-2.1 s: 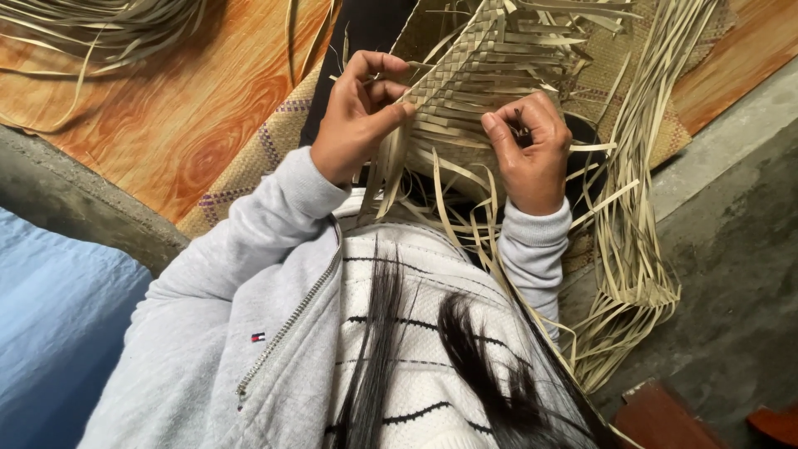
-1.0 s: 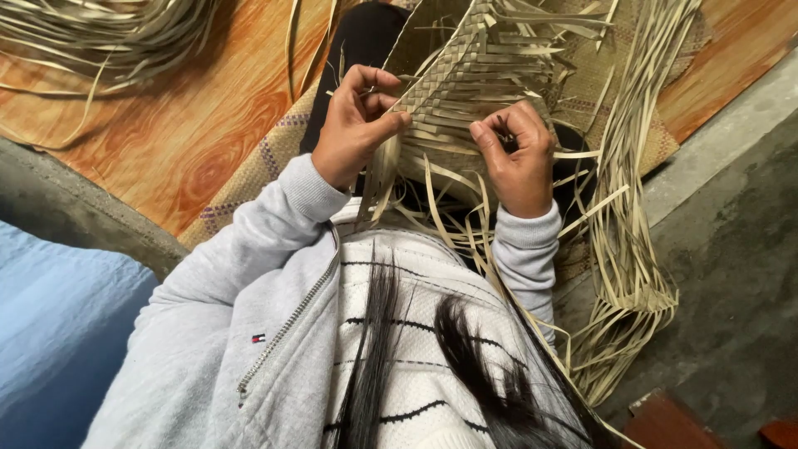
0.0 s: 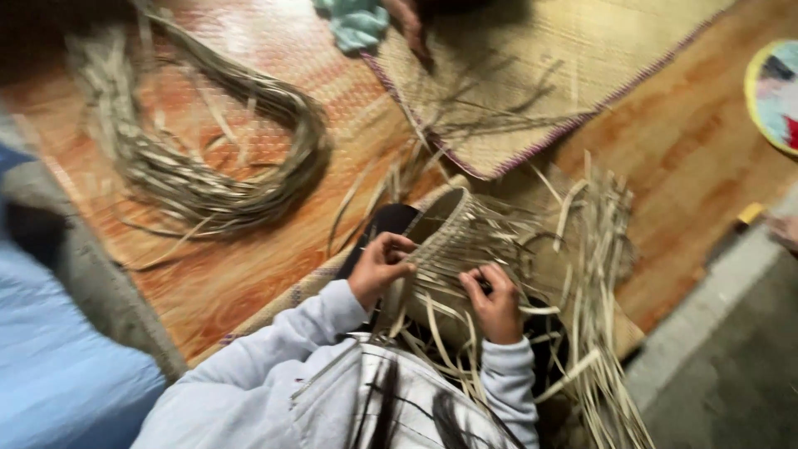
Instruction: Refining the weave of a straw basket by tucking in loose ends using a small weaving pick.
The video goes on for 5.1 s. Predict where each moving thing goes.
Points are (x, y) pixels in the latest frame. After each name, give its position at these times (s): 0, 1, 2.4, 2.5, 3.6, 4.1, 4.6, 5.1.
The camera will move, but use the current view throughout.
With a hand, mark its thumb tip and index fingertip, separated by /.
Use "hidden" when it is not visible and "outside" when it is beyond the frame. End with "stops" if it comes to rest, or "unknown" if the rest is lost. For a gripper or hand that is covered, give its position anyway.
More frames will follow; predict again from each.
woven straw basket: (451, 254) (448, 248) (447, 239) (446, 239) (465, 260) (475, 250) stops
small dark weaving pick: (484, 284) (482, 283) (486, 284) (488, 284) (559, 323) hidden hidden hidden
left hand: (417, 272)/(413, 248) (420, 265)/(420, 249) (416, 268)/(417, 251) (414, 274)/(415, 253) (427, 284)/(434, 273) (444, 255)/(446, 258) stops
right hand: (460, 278)/(468, 283) (459, 271)/(464, 278) (463, 272)/(464, 276) (466, 271)/(466, 274) (547, 304)/(559, 299) (485, 278)/(469, 268) (483, 278)/(464, 265) (483, 278)/(461, 267)

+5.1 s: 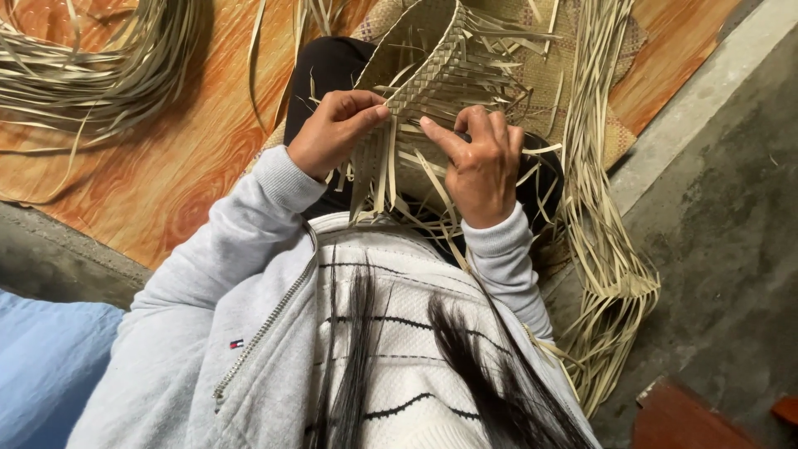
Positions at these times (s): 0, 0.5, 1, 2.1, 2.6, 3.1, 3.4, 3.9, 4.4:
small dark weaving pick: hidden (406, 125) (406, 124) (404, 137) (400, 135) stops
left hand: (390, 113)/(400, 123) (383, 115)/(394, 122) (386, 117)/(392, 127) (388, 156)/(400, 152) (341, 121)/(358, 102) (356, 145)/(364, 142) (345, 167)/(360, 138) (375, 171)/(406, 164) (299, 133)/(312, 85)
right hand: (457, 135)/(427, 126) (438, 130)/(412, 125) (442, 132)/(411, 123) (415, 138)/(414, 135) (411, 139)/(410, 135) (409, 140)/(407, 135) stops

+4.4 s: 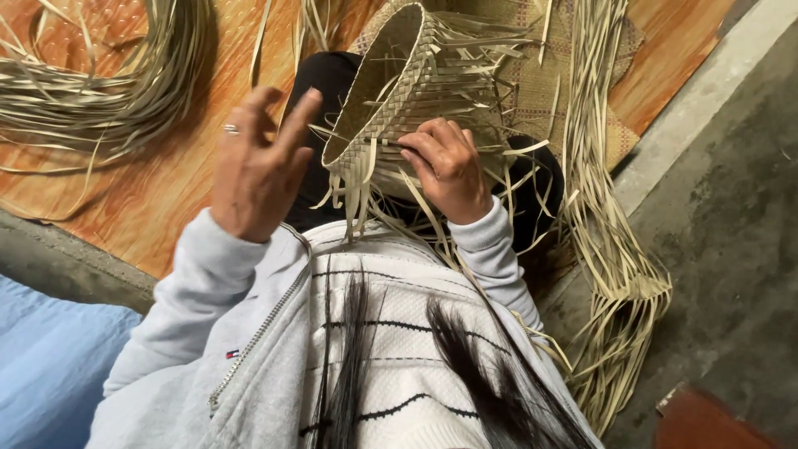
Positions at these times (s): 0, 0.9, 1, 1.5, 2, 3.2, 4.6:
left hand: (302, 141)/(311, 95) (346, 169)/(343, 160) (352, 169)/(340, 159) (326, 139)/(326, 133) (331, 127)/(320, 139) (346, 152)/(341, 141) (353, 152)/(350, 142)
right hand: (404, 148)/(402, 142) (397, 148)/(396, 142) (396, 149)/(395, 142) (391, 149)/(390, 143) (391, 149)/(390, 141) (386, 147)/(388, 144) (386, 150)/(386, 147)

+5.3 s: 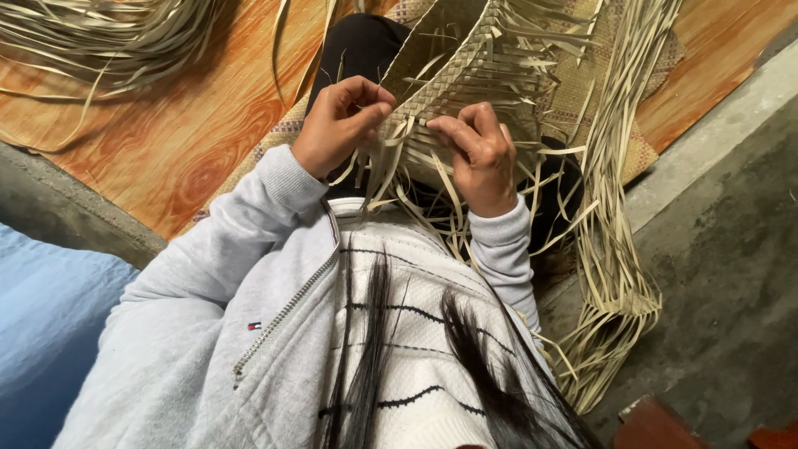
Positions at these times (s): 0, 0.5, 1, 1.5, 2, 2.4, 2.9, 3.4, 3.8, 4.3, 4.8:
woven straw basket: (464, 82) (462, 87) (464, 93) (472, 93) (476, 96) (471, 96) (477, 93) (477, 92) (490, 111) (471, 107) (470, 104)
small dark weaving pick: (424, 123) (488, 142) (558, 161) (583, 196) (521, 176) (487, 161) (460, 114) (465, 123) hidden hidden hidden
left hand: (389, 113)/(390, 105) (408, 111)/(409, 123) (407, 121)/(412, 102) (415, 123)/(411, 116) (422, 135)/(417, 126) (413, 121)/(408, 116) (408, 125)/(402, 118) (418, 122)/(403, 107) (429, 127)/(443, 97) (423, 109)/(423, 101) (413, 113)/(404, 93)
right hand: (442, 130)/(432, 120) (456, 140)/(437, 126) (532, 133)/(559, 123) (557, 189)/(574, 182) (495, 154)/(501, 156) (493, 163)/(485, 164) (447, 130)/(454, 125) (475, 120)/(481, 132) (484, 131)/(474, 114) (461, 134)/(458, 117) (478, 135)/(452, 120)

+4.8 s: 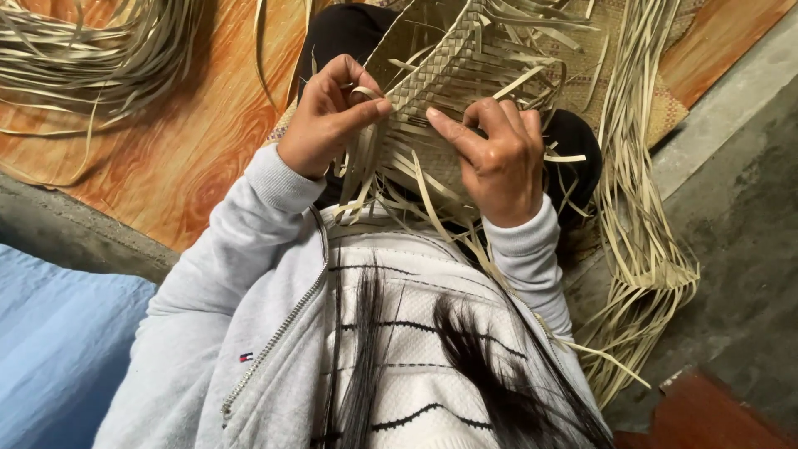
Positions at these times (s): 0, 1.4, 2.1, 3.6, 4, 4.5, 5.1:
left hand: (383, 110)/(370, 91) (370, 117)/(359, 112) (375, 127)/(369, 123) (393, 122)/(376, 120) (371, 125)/(363, 114) (382, 116)/(381, 114) (391, 118)/(383, 114)
right hand: (463, 120)/(429, 110) (428, 124)/(421, 117) (431, 126)/(420, 119) (426, 121)/(421, 117) (430, 121)/(419, 117) (435, 119)/(427, 109) (440, 121)/(430, 113)

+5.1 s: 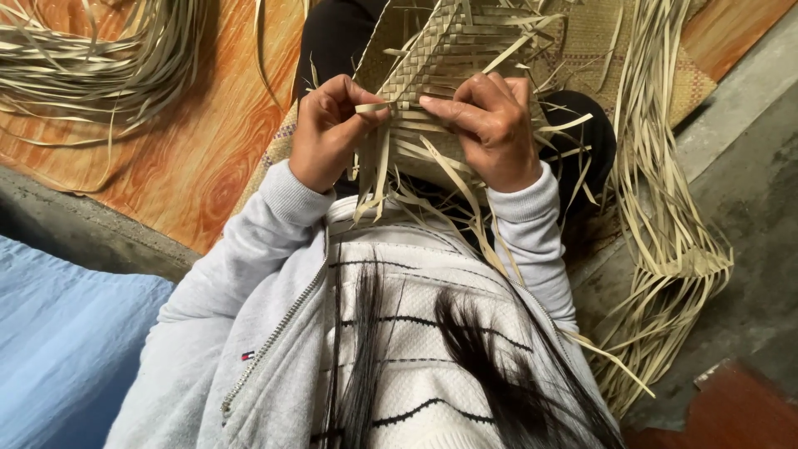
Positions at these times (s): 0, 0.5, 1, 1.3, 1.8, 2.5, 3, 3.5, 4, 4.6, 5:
small dark weaving pick: (415, 105) (430, 106) (445, 108) (431, 132) (433, 136) (438, 132) (421, 152) (435, 174) (423, 157) (450, 152) (518, 149)
left hand: (382, 112)/(374, 109) (378, 112)/(371, 106) (387, 126)/(380, 117) (396, 139)/(372, 126) (409, 145)/(382, 134) (426, 145)/(417, 122) (405, 155)/(403, 111) (396, 138)/(398, 103) (390, 135)/(393, 106) (393, 139)/(388, 97) (385, 132)/(381, 96)
right hand: (435, 113)/(422, 105) (452, 112)/(428, 101) (441, 110)/(445, 109) (419, 138)/(426, 133) (430, 143)/(433, 140) (427, 141)/(431, 121) (419, 143)/(413, 143) (413, 153)/(419, 149) (418, 157)/(417, 151) (433, 148)/(437, 151) (476, 137)/(484, 116)

